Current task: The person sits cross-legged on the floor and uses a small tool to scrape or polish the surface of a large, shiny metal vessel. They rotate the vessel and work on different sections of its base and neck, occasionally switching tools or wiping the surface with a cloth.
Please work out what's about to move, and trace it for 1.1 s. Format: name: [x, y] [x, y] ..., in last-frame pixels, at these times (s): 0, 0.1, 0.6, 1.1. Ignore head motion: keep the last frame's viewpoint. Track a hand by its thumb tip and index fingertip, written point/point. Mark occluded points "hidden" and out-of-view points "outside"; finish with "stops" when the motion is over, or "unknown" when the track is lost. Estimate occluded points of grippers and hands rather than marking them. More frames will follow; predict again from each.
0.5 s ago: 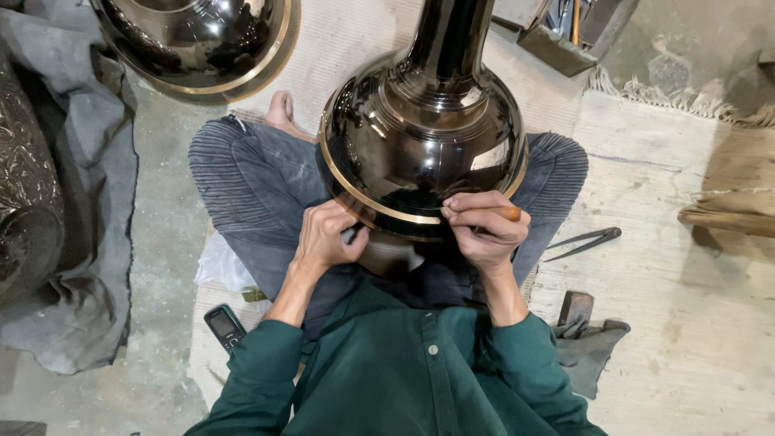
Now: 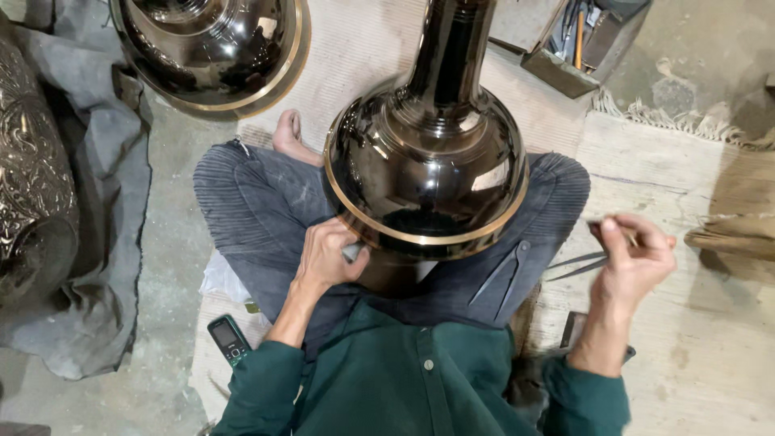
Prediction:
small orange-handled scraping tool: [634, 236] [633, 254] hidden hidden
left hand: [364, 248]/[360, 240] [363, 249]/[359, 241] [359, 250]/[337, 253] [360, 217]/[337, 224]
right hand: [607, 223]/[617, 218] [594, 245]/[601, 234] [513, 287]/[517, 277] [525, 280]/[506, 263]

